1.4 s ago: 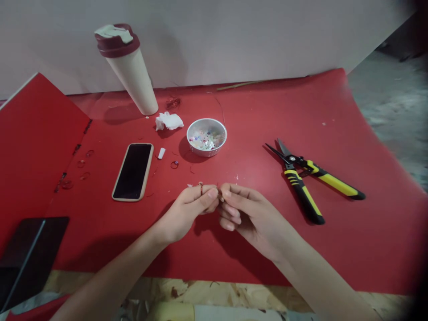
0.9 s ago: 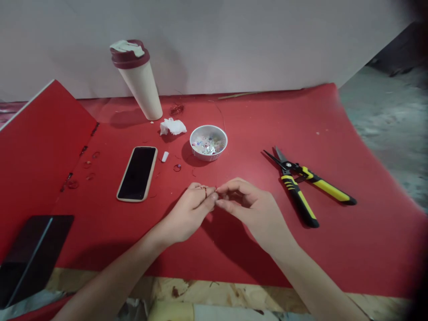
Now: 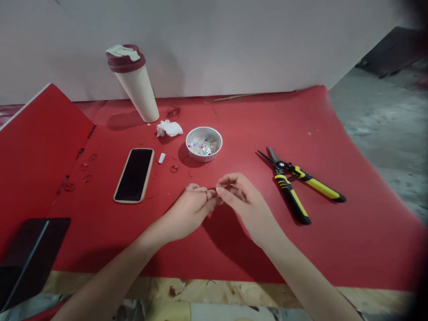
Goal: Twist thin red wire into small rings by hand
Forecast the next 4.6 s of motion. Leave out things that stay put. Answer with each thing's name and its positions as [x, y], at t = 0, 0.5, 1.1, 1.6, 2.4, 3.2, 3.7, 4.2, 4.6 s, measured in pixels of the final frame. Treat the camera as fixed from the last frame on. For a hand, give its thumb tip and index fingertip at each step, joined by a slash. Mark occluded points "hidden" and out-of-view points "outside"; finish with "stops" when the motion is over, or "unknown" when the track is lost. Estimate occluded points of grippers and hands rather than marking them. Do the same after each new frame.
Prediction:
left hand: [218, 197]/[210, 213] [213, 193]/[211, 210] [212, 189]/[203, 207] [215, 188]/[207, 204] [213, 186]/[203, 204] [210, 187]/[200, 205] [213, 192]/[206, 211] [211, 199]/[216, 213] [212, 200]/[215, 213]
right hand: [218, 188]/[221, 187] [220, 188]/[218, 200] [219, 184]/[218, 200] [220, 182]/[220, 201] [219, 186]/[220, 200] [219, 188]/[222, 199] [219, 191]/[221, 203] [219, 195]/[216, 206] [219, 195]/[216, 206]

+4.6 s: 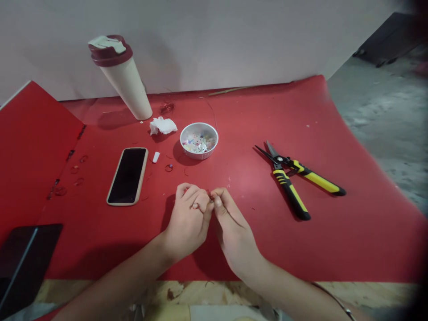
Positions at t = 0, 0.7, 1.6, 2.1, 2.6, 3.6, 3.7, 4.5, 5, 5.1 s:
left hand: [208, 201]/[212, 214] [209, 199]/[207, 216] [205, 200]/[203, 218] [204, 200]/[202, 217] [207, 199]/[204, 217] [210, 200]/[199, 215] [206, 193]/[198, 213] [208, 194]/[200, 213] [208, 195]/[206, 211] [209, 196]/[206, 213]
right hand: [215, 195]/[212, 206] [219, 198]/[216, 209] [217, 196]/[219, 213] [214, 197]/[216, 213] [217, 196]/[218, 214] [214, 195]/[219, 207] [219, 191]/[216, 205] [223, 184]/[220, 196] [217, 191]/[218, 203] [217, 190]/[220, 206]

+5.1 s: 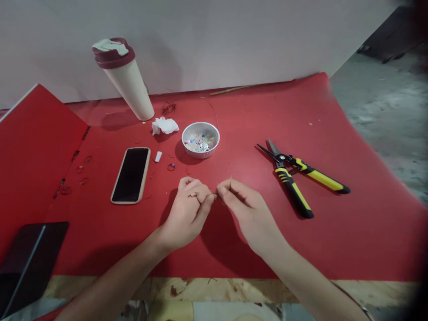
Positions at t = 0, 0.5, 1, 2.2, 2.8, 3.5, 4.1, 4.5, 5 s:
thin red wire ring with bead: [216, 193] [215, 191] [219, 188] [219, 201] [213, 190] [218, 189] [218, 185] [214, 187] [212, 190]
left hand: [211, 193]/[208, 210] [209, 187]/[198, 208] [214, 193]/[215, 194] [203, 185]/[205, 200] [199, 184]/[202, 191] [207, 200]/[216, 197] [187, 198]/[208, 187] [210, 185]/[208, 191] [211, 190]/[209, 198]
right hand: [218, 188]/[222, 203] [218, 184]/[219, 199] [220, 184]/[220, 194] [223, 190]/[225, 207] [218, 187]/[218, 196] [219, 188]/[222, 202] [224, 181]/[220, 191] [220, 180]/[219, 194] [215, 185]/[217, 201]

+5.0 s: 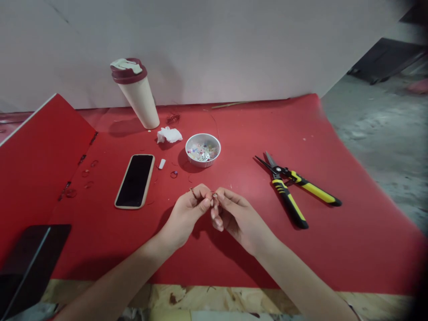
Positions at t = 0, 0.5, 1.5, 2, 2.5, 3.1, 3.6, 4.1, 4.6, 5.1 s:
thin red wire ring with bead: [215, 198] [209, 191] [212, 194] [213, 195] [211, 192] [211, 195] [208, 191] stops
left hand: [214, 197]/[211, 205] [209, 193]/[206, 195] [212, 192]/[210, 200] [210, 193]/[207, 202] [209, 191]/[209, 196] [206, 193]/[210, 200] [205, 187]/[208, 192] [205, 183]/[208, 192] [207, 184]/[206, 193] [205, 186]/[205, 194]
right hand: [218, 193]/[219, 209] [225, 187]/[215, 198] [216, 196]/[220, 204] [216, 193]/[218, 204] [213, 205]/[216, 211] [211, 210]/[214, 211] [210, 203]/[214, 205] [211, 206]/[214, 204] [213, 215]/[214, 210] [204, 218]/[208, 218]

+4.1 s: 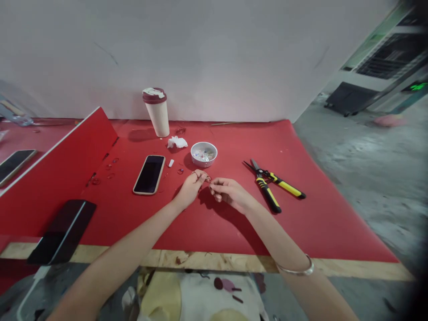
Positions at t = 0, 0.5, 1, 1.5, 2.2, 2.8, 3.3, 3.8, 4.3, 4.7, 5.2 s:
right hand: [210, 187]/[212, 188] [211, 193]/[212, 193] [205, 194]/[207, 197] [202, 194]/[205, 197] [208, 187]/[209, 191] [212, 180]/[214, 182] [211, 181]/[209, 184] [208, 183]/[215, 192] [206, 187]/[210, 195] [206, 187]/[216, 193] [207, 185]/[213, 187]

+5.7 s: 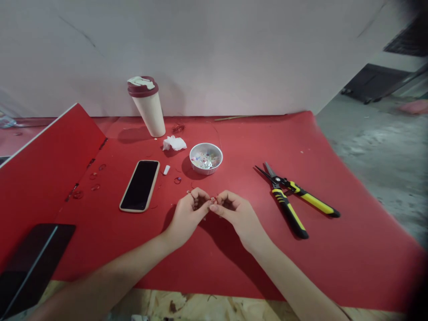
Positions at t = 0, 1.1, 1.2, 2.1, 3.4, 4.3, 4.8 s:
right hand: [210, 204]/[220, 208] [213, 199]/[218, 207] [213, 200]/[217, 207] [217, 200]/[221, 208] [221, 209]/[220, 208] [214, 209]/[225, 211] [205, 214]/[219, 216]

